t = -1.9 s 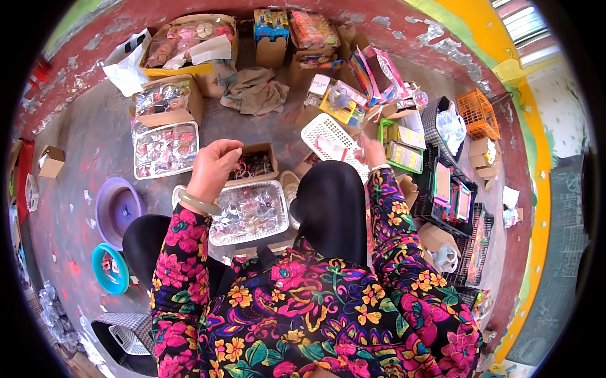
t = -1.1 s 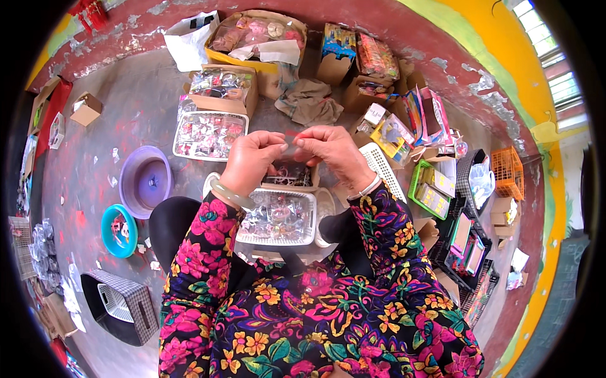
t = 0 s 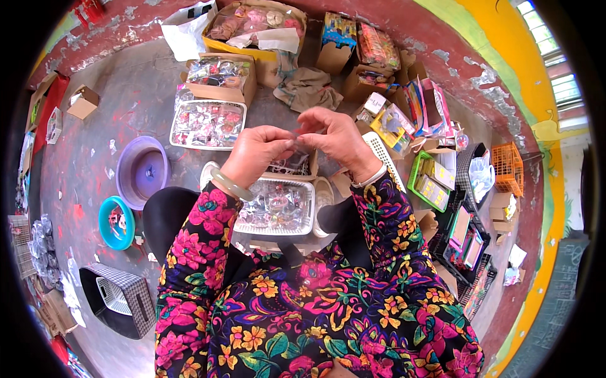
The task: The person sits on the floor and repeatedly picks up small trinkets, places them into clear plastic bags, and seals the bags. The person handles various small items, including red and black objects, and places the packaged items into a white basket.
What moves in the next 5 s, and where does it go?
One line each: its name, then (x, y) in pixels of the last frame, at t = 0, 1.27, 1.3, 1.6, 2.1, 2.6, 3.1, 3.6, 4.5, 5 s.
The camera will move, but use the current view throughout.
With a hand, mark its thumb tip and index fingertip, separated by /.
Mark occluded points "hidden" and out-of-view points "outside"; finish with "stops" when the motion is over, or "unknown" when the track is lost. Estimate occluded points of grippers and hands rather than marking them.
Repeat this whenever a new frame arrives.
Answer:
small clear plastic bag: (294, 145) (287, 127) (287, 128) (286, 125) (299, 130) (287, 142) (283, 149) (282, 139) (279, 121) (273, 121)
red adhesive backing strip: (297, 133) (287, 120) (286, 120) (287, 118) (301, 127) hidden hidden hidden (277, 116) (270, 115)
left hand: (288, 139)/(293, 139) (279, 125)/(289, 120) (279, 125)/(289, 121) (282, 124)/(291, 120) (293, 133)/(300, 125) (286, 148)/(287, 121) (295, 154)/(288, 125) (293, 152)/(293, 136) (281, 125)/(288, 124) (267, 122)/(279, 121)
right hand: (303, 137)/(304, 123) (295, 139)/(295, 129) (296, 138)/(296, 127) (287, 141)/(291, 138) (288, 150)/(289, 146) (299, 138)/(292, 143) (296, 149)/(290, 145) (292, 152)/(286, 146) (287, 136)/(275, 126) (300, 128)/(286, 113)

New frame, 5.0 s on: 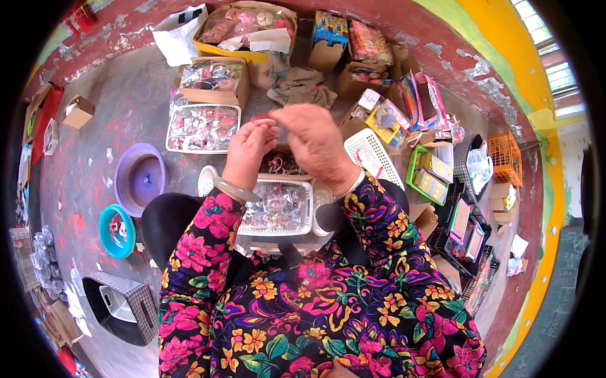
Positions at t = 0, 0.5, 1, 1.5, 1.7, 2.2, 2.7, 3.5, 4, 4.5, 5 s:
small clear plastic bag: (265, 123) (242, 124) (244, 137) (244, 127) (243, 119) (278, 137) (287, 146) (288, 147) (290, 150) (293, 157) (286, 149)
pink cord bracelet with orange charm: hidden hidden (279, 168) (278, 156) (290, 124) (297, 129) (295, 138) (289, 137) (284, 138) (285, 145) (287, 140)
red adhesive backing strip: (262, 116) (239, 114) (236, 126) (238, 114) (238, 106) (273, 128) (283, 135) (275, 131) (277, 130) (286, 130) (282, 126)
left hand: (260, 124)/(272, 122) (233, 124)/(247, 115) (230, 134)/(245, 125) (231, 125)/(246, 115) (232, 117)/(245, 109) (273, 136)/(281, 136) (286, 146)/(292, 144) (290, 149)/(296, 145) (294, 150)/(298, 145) (296, 154)/(299, 144) (289, 147)/(293, 136)
right hand: (292, 128)/(277, 114) (293, 136)/(290, 136) (282, 166)/(288, 166) (282, 146)/(281, 146) (304, 114)/(304, 114) (306, 119)/(300, 118) (302, 129)/(298, 124) (302, 128)/(296, 126) (300, 138)/(296, 130) (299, 144)/(295, 140) (299, 137)/(297, 127)

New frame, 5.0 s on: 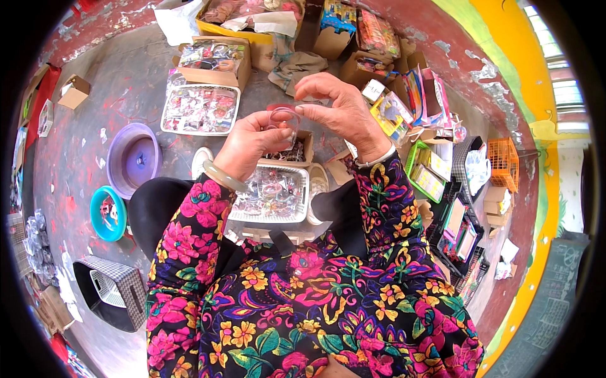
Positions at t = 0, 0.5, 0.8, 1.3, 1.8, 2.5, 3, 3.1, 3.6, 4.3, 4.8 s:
small clear plastic bag: (282, 130) (285, 133) (287, 135) (287, 137) (289, 140) (280, 130) (280, 131) (279, 131) (278, 131) (267, 113) (283, 105)
pink cord bracelet with orange charm: (284, 121) (284, 124) (284, 125) (283, 127) (285, 130) (280, 132) hidden hidden hidden (270, 122) (284, 118)
red adhesive backing strip: (279, 107) (281, 109) (281, 109) (281, 110) (284, 111) (279, 103) (279, 105) (278, 105) (277, 105) (258, 88) (278, 78)
left hand: (286, 129)/(290, 118) (289, 133)/(292, 125) (288, 130)/(293, 123) (288, 131)/(293, 124) (289, 129)/(294, 122) (269, 109)/(287, 109) (270, 109)/(287, 107) (271, 110)/(287, 108) (271, 109)/(288, 108) (246, 95)/(266, 90) (275, 110)/(279, 105)
right hand: (297, 118)/(296, 108) (293, 116)/(293, 107) (295, 116)/(291, 108) (296, 119)/(291, 113) (297, 126)/(284, 121) (294, 126)/(285, 114) (291, 134)/(281, 120) (291, 136)/(281, 122) (285, 139)/(277, 124) (295, 104)/(294, 98) (294, 101)/(290, 105)

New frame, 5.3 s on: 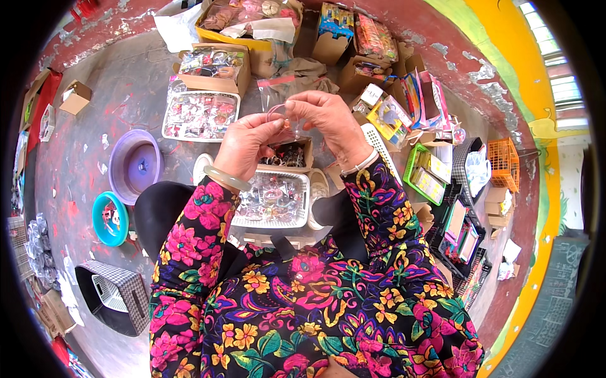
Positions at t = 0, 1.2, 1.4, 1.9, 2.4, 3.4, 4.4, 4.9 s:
small clear plastic bag: (278, 109) (283, 112) (279, 115) (278, 115) (279, 112) (276, 121) (282, 126) (280, 131)
red adhesive backing strip: (276, 81) (282, 83) (276, 90) (275, 95) (276, 93) (274, 106) (284, 113) (298, 104)
left hand: (275, 121)/(282, 118) (269, 112)/(272, 105) (265, 111)/(271, 106) (259, 110)/(270, 104) (259, 108)/(270, 100) (269, 113)/(280, 109) (278, 121)/(281, 114) (268, 116)/(280, 114)
right hand: (293, 102)/(288, 107) (295, 98)/(287, 101) (293, 102)/(285, 104) (294, 101)/(288, 102) (297, 99)/(289, 101) (284, 115)/(281, 107) (290, 114)/(292, 113) (310, 100)/(305, 99)

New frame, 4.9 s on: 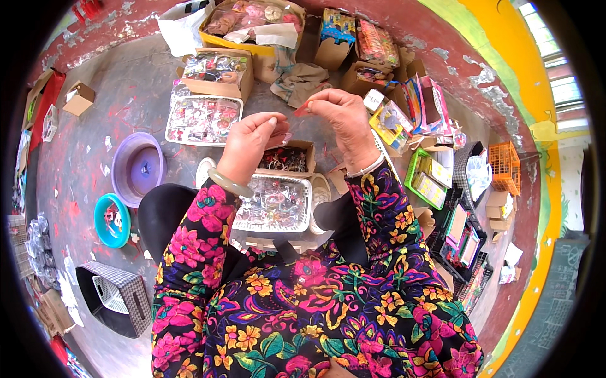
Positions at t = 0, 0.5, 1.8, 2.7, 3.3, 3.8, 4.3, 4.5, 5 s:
small clear plastic bag: (283, 135) (283, 131) (279, 138) (294, 133) (295, 136) (295, 143) (294, 143) (295, 142) (291, 137)
pink cord bracelet with orange charm: hidden hidden hidden (294, 132) (295, 138) (296, 147) (295, 146) (296, 145) (292, 138)
red adhesive backing strip: (301, 109) (395, 141) hidden hidden hidden hidden hidden hidden hidden
right hand: (312, 105)/(308, 104) (407, 143)/(405, 139) (383, 262)/(385, 252) (307, 118)/(303, 112) (310, 121)/(305, 118) (317, 129)/(307, 122) (316, 128)/(308, 124) (316, 129)/(307, 124) (310, 120)/(304, 113)

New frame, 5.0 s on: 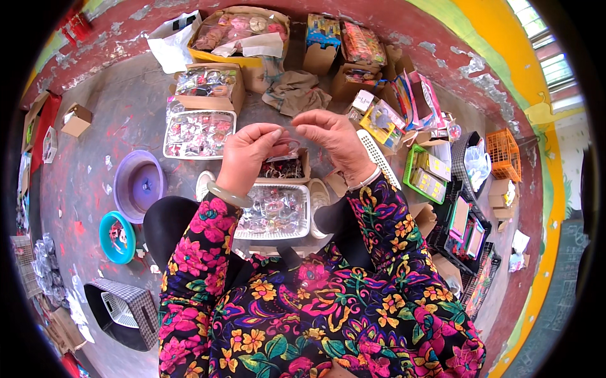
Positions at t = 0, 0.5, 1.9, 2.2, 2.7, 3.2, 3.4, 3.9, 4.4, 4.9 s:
small clear plastic bag: (285, 146) (290, 148) (291, 152) (294, 154) (293, 153) (290, 148) (281, 143) (286, 144) (290, 134) (285, 126)
pink cord bracelet with orange charm: (286, 147) (290, 150) (292, 153) (295, 155) (293, 152) (291, 151) (283, 146) (287, 146) (291, 136) (285, 128)
left hand: (274, 132)/(281, 130) (276, 134)/(285, 135) (285, 150)/(287, 144) (279, 146)/(281, 144) (270, 129)/(280, 134) (275, 133)/(281, 137) (269, 130)/(277, 135) (272, 131)/(280, 136) (283, 138)/(288, 142) (279, 135)/(281, 139)
right hand: (302, 129)/(296, 122) (297, 135)/(297, 137) (299, 145)/(297, 142) (304, 141)/(304, 140) (308, 124)/(304, 127) (307, 119)/(303, 125) (321, 108)/(315, 117) (301, 126)/(296, 130) (308, 115)/(301, 123) (293, 132)/(290, 136)

